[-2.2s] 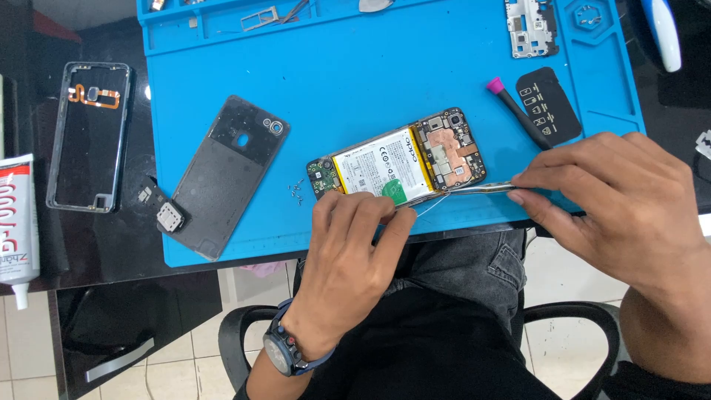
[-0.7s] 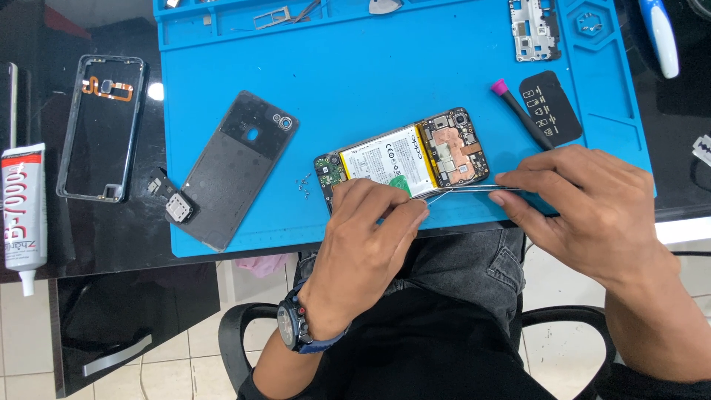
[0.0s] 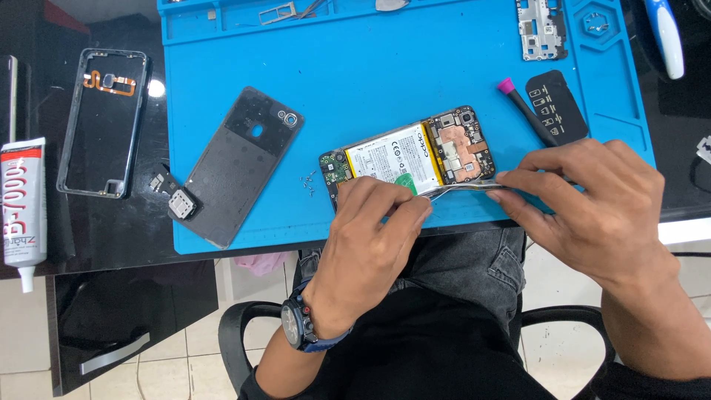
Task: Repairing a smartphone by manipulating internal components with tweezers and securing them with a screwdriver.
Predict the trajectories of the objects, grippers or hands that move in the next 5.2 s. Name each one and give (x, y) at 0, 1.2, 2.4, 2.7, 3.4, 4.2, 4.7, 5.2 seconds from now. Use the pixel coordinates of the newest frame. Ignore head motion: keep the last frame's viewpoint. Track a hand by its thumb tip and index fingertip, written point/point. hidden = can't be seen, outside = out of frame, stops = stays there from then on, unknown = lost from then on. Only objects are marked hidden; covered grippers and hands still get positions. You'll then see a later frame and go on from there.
metal tweezers with yellow label: (507, 186) (529, 185) (529, 186) (527, 187) (532, 190) (520, 200) (516, 194) (549, 179)
left hand: (424, 205)/(423, 208) (419, 214)/(415, 218) (398, 196)/(398, 196) (398, 196)/(398, 196) (391, 204)/(391, 194) (381, 200)/(412, 186) (445, 204)/(426, 179) (436, 192)/(443, 186)
right hand: (494, 194)/(507, 176) (516, 194)/(532, 176) (517, 194)/(535, 181) (513, 197)/(531, 178) (523, 205)/(541, 185) (503, 203)/(521, 195) (500, 200)/(517, 188) (500, 180)/(529, 170)

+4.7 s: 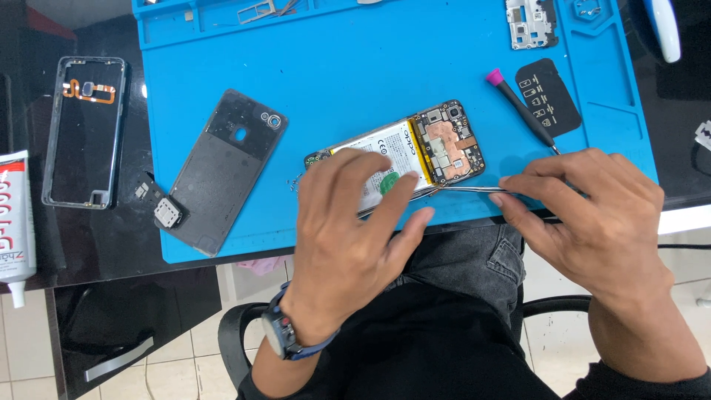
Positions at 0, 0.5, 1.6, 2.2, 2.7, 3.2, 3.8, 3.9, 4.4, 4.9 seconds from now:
metal tweezers with yellow label: (507, 190) (539, 174) (496, 176) (498, 174) (643, 177) (579, 235) (536, 257) (534, 259) (514, 272) (538, 260)
left hand: (430, 205)/(409, 180) (423, 191)/(430, 185) (434, 188)/(427, 193) (414, 187)/(410, 180) (410, 188)/(419, 185) (410, 196)/(417, 190) (413, 202)/(419, 190) (413, 199)/(420, 187) (402, 198)/(436, 182) (400, 200)/(433, 183)
right hand: (490, 197)/(507, 183) (489, 176)/(518, 165) (449, 189)/(469, 169) (456, 191)/(468, 165) (667, 159)/(631, 168) (597, 345)/(570, 225) (510, 242)/(506, 232) (510, 243)/(506, 233) (493, 254)/(491, 244) (521, 245)/(513, 232)

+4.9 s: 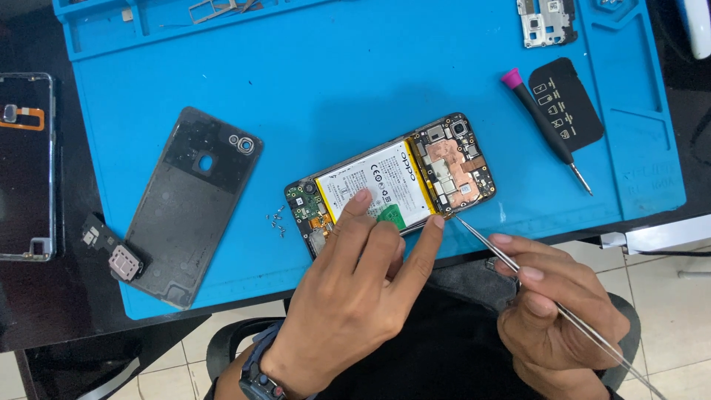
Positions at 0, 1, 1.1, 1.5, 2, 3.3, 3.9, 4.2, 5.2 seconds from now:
metal tweezers with yellow label: (558, 307) (569, 309) (575, 308) (574, 305) (578, 306) (521, 202) (520, 214) (521, 216) (524, 347)
left hand: (396, 240)/(435, 221) (394, 242)/(430, 219) (389, 242)/(430, 219) (390, 241)/(430, 222) (424, 246)/(428, 229) (436, 235)/(431, 234) (431, 227)/(420, 195) (425, 232)/(418, 194) (385, 238)/(410, 243)
right hand: (539, 291)/(526, 268) (538, 279)/(529, 257) (540, 276)/(529, 257) (539, 275)/(525, 256) (540, 276)/(529, 259) (453, 226)/(474, 182) (452, 219)/(474, 193) (446, 222)/(477, 192) (464, 284)/(472, 284)

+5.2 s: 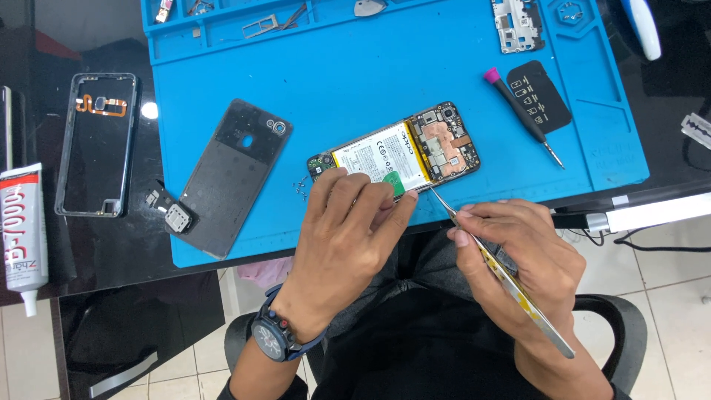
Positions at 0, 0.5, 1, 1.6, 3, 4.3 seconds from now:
opened smartphone with exposed battery: (394, 159) (392, 158) (390, 158) (387, 159) (383, 162) (380, 161)
metal tweezers with yellow label: (503, 274) (468, 289) (454, 294) (445, 297) (425, 297) (425, 290)
left hand: (391, 196)/(410, 194) (366, 203)/(386, 196) (356, 206)/(377, 202) (348, 216)/(360, 207) (341, 228)/(341, 213) (345, 225)/(346, 215)
right hand: (454, 227)/(461, 227) (429, 240)/(434, 242) (413, 246)/(420, 245) (403, 247)/(407, 247) (381, 255)/(385, 254) (379, 249)/(384, 250)

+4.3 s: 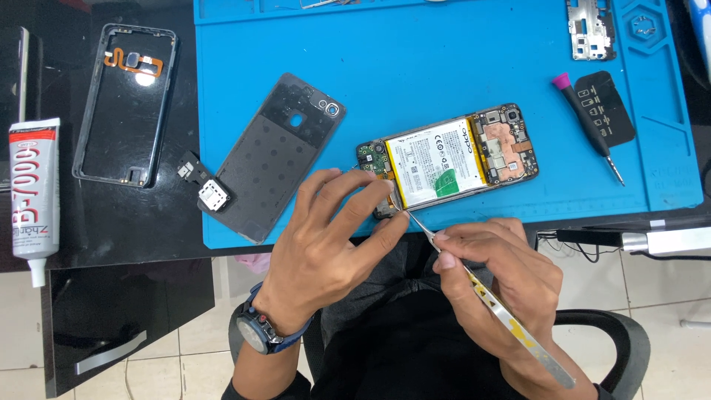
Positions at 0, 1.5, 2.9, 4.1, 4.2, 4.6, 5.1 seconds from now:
metal tweezers with yellow label: (490, 299) (523, 216) (533, 210) (534, 216) (533, 216) (556, 222) (601, 222)
left hand: (397, 222)/(405, 212) (399, 225)/(396, 209) (402, 221)/(396, 209) (388, 219)/(392, 204) (391, 218)/(391, 203) (407, 220)/(378, 171) (415, 218)/(396, 131)
right hand: (441, 252)/(443, 253) (449, 215)/(451, 208) (444, 205)/(451, 203) (442, 197)/(445, 215) (442, 197)/(445, 215) (478, 195)/(474, 193) (565, 186)/(558, 150)

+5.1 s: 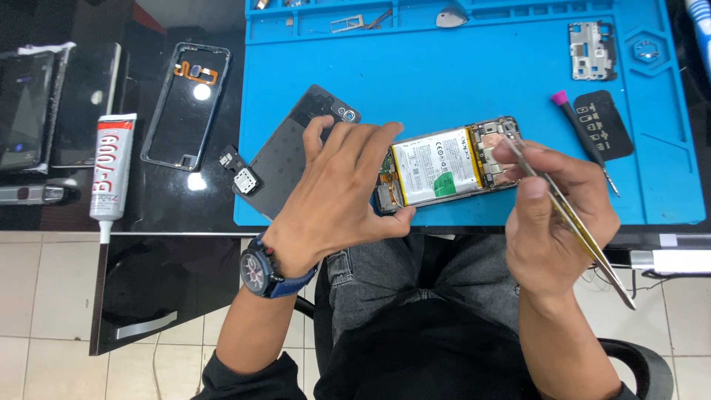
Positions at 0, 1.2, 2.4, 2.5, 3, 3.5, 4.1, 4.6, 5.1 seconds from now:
opened smartphone with exposed battery: (444, 166) (475, 194) (496, 192) (494, 192) (491, 196) (494, 197) stops
metal tweezers with yellow label: (569, 216) (575, 197) (663, 301) (658, 299) (663, 297) (659, 293) (672, 286) (665, 293) (663, 299)
left hand: (413, 211)/(397, 132) (514, 293)/(470, 202) (551, 255)/(536, 163) (551, 254)/(535, 165) (548, 254)/(532, 165) (548, 256)/(532, 167) (555, 256)/(547, 167) (553, 253)/(545, 169) (553, 253)/(556, 174)
right hand: (534, 181)/(536, 152) (519, 193)/(518, 181) (582, 253)/(592, 243) (585, 254)/(591, 244) (591, 249)/(590, 239) (594, 248)/(593, 236) (606, 233)/(592, 243) (598, 242)/(587, 249) (595, 248)/(583, 246)

